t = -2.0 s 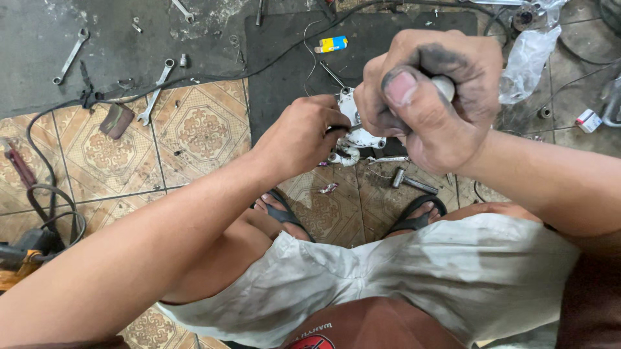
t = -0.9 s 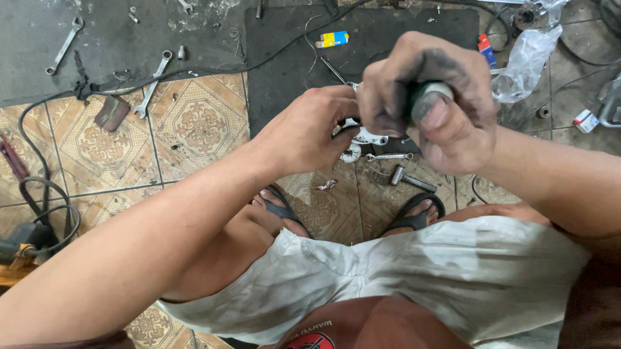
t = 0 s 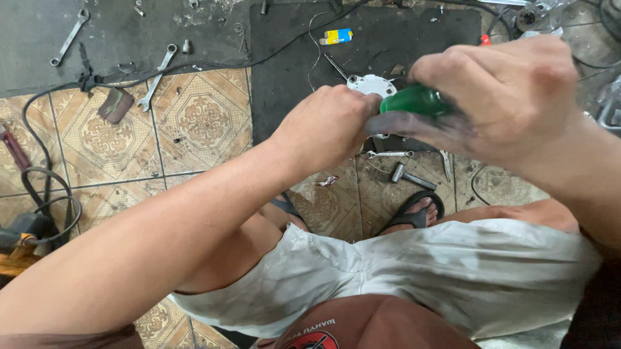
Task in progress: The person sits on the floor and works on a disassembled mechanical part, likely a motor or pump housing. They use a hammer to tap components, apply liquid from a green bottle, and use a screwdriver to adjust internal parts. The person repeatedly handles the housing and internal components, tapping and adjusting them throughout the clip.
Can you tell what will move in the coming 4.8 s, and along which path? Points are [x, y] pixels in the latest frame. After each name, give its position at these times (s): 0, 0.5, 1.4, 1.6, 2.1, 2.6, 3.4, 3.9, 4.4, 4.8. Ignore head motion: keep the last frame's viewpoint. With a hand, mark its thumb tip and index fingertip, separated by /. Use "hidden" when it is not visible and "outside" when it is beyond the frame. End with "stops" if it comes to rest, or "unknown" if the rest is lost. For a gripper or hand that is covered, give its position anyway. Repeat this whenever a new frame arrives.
green-handled screwdriver: [390, 106] [385, 102] [385, 116] [384, 110] [389, 97] [381, 106] [400, 96] [390, 106] [393, 112] [383, 110]
white pump motor housing: [374, 107] [372, 108] [369, 109] [367, 111] [372, 112] [371, 124] [360, 113] [376, 117] stops
left hand: [363, 130]/[367, 117] [350, 129]/[364, 116] [357, 130]/[366, 124] [354, 130]/[368, 121] [351, 126]/[361, 123] [362, 125]/[375, 108] [352, 147]/[369, 69] [374, 147]/[385, 77] [378, 146]/[386, 69] [381, 150]/[385, 77]
right hand: [390, 121]/[416, 76] [397, 114]/[411, 76] [394, 127]/[390, 87] [397, 122]/[389, 73] [386, 116]/[396, 51] [398, 130]/[364, 80] [409, 142]/[386, 128] [449, 75]/[413, 103] [424, 164]/[394, 158] [433, 107]/[408, 117]

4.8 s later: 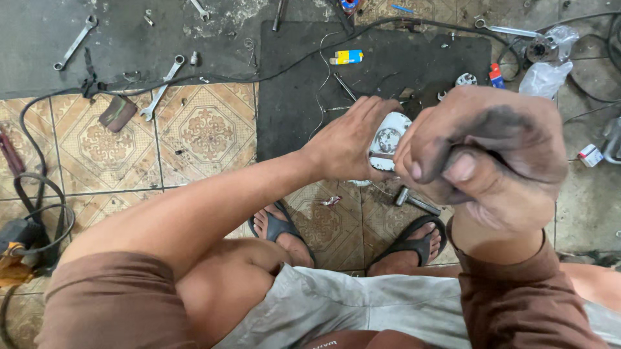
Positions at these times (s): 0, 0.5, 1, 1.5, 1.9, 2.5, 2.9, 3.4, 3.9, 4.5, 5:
green-handled screwdriver: [406, 160] [403, 162] [445, 167] [470, 131] [481, 136] [493, 133] [482, 129] [506, 143] [467, 130] [456, 131] [457, 130]
white pump motor housing: [388, 141] [389, 145] [390, 142] [393, 142] [393, 143] [392, 144] [392, 148] [393, 146] [392, 150] stops
left hand: [388, 176]/[396, 105] [395, 179]/[398, 110] [388, 179]/[404, 103] [402, 172]/[420, 115] [402, 173]/[419, 115] [395, 179]/[415, 114] [388, 177]/[409, 118] [390, 178]/[411, 117] [391, 176]/[413, 118] [391, 181]/[415, 122] [393, 182]/[418, 122]
right hand: [461, 166]/[430, 166] [490, 162]/[467, 168] [510, 131]/[547, 61] [519, 80]/[571, 32] [520, 95]/[516, 53] [502, 93]/[475, 76] [553, 75]/[526, 56] [512, 135]/[475, 109] [536, 99]/[512, 95] [551, 106]/[506, 123] [513, 116]/[498, 124]

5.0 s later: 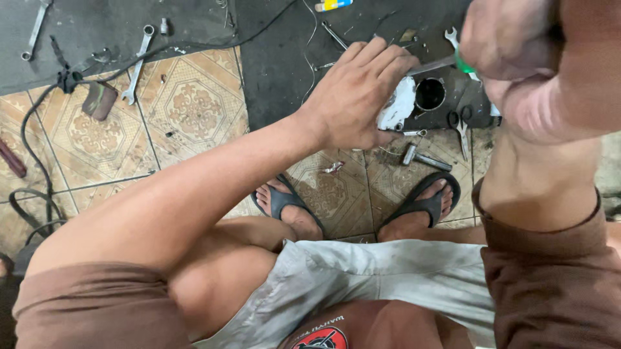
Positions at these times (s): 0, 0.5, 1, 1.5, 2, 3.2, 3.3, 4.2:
green-handled screwdriver: [459, 60] [488, 137] [497, 163] [502, 177] stops
small steel hammer: [425, 159] [425, 159] [425, 159] [427, 161] [527, 105] [585, 121] [576, 128] [448, 258]
white pump motor housing: [392, 104] [387, 106] [375, 106] [376, 105] [377, 101] [381, 126] [380, 123] [383, 103]
left hand: [393, 137]/[416, 61] [379, 140]/[417, 60] [374, 143]/[388, 57] [358, 149]/[390, 48] [339, 148]/[346, 52] [336, 154]/[423, 115] [342, 159]/[415, 83] [365, 147]/[383, 55]

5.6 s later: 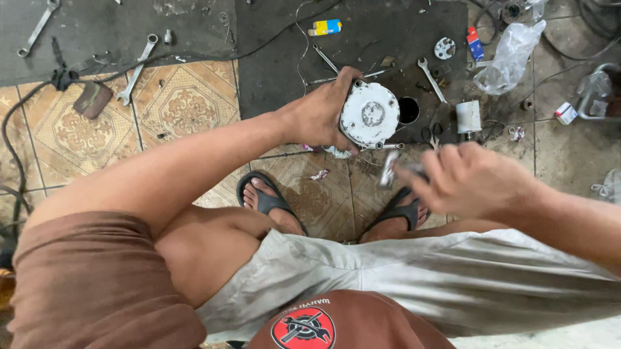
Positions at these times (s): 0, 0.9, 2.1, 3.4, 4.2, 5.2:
small steel hammer: [408, 170] [472, 172] [404, 209] [386, 228] [410, 199] [435, 183]
white pump motor housing: [369, 115] [361, 127] [361, 128] [367, 121] stops
left hand: [354, 151]/[360, 79] [346, 166]/[356, 95] [342, 169]/[354, 98] [348, 157]/[358, 90] [344, 160]/[350, 95] [333, 168]/[350, 103]
right hand: [410, 189]/[379, 167] [478, 210]/[500, 181] [439, 220]/[400, 197] [415, 223]/[377, 211] [442, 212]/[400, 193] [468, 198]/[458, 184]

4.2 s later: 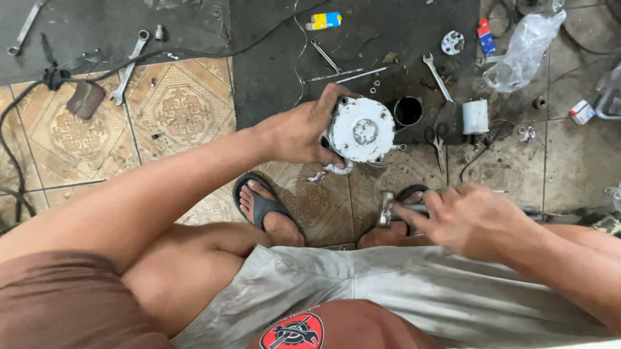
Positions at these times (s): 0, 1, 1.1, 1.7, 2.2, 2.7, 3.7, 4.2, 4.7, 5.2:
small steel hammer: [408, 209] [435, 192] [434, 192] [407, 171] [380, 153] stops
long metal bolt: [335, 75] [335, 75] [335, 75] [335, 75] [335, 75] [352, 80] [432, 108] [413, 153] [388, 158] [377, 156]
long metal bolt: [360, 75] [360, 75] [360, 75] [360, 75] [360, 75] [339, 87] hidden [353, 191] [376, 154] [381, 157]
left hand: [340, 166]/[347, 97] [327, 175]/[345, 107] [328, 175]/[347, 106] [265, 181]/[266, 112] [247, 201]/[232, 120] [263, 203]/[253, 122] [403, 79]/[397, 68] [356, 75]/[342, 77] [365, 81]/[354, 79] [354, 84]/[344, 82]
right hand: [442, 221]/[399, 200] [470, 207]/[460, 191] [466, 208]/[463, 195] [414, 174]/[416, 170] [361, 86]/[354, 79] [357, 88]/[357, 83] [421, 126]/[422, 109] [410, 158]/[403, 147] [389, 166]/[380, 148] [387, 169]/[379, 147]

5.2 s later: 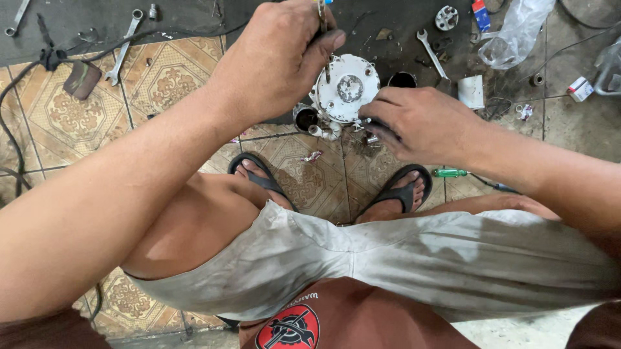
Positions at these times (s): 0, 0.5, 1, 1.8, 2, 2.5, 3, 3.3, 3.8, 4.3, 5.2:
white pump motor housing: [346, 90] [346, 90] [346, 90] [346, 90] [346, 90] [346, 90] [341, 96] [352, 102] [363, 108] [358, 107] [348, 100]
long metal bolt: [324, 34] [326, 37] [327, 31] [298, 25] outside outside outside [238, 28] [262, 38] [266, 33] [304, 45]
left hand: [334, 39]/[326, 39] [333, 40]/[324, 41] [341, 38]/[326, 39] [336, 36]/[324, 34] [347, 29]/[331, 25] [355, 45]/[350, 31] [324, 70]/[348, 44] [336, 83]/[352, 70] [333, 89]/[349, 84] [324, 87]/[341, 82] [310, 82]/[307, 76]
right hand: [375, 136]/[366, 115] [374, 134]/[370, 117] [374, 124]/[386, 113] [374, 128]/[389, 117] [364, 113]/[403, 102] [400, 42]/[424, 15] [344, 69]/[337, 45] [355, 78]/[350, 58] [366, 85]/[356, 64] [361, 82]/[368, 66] [332, 75]/[360, 58]

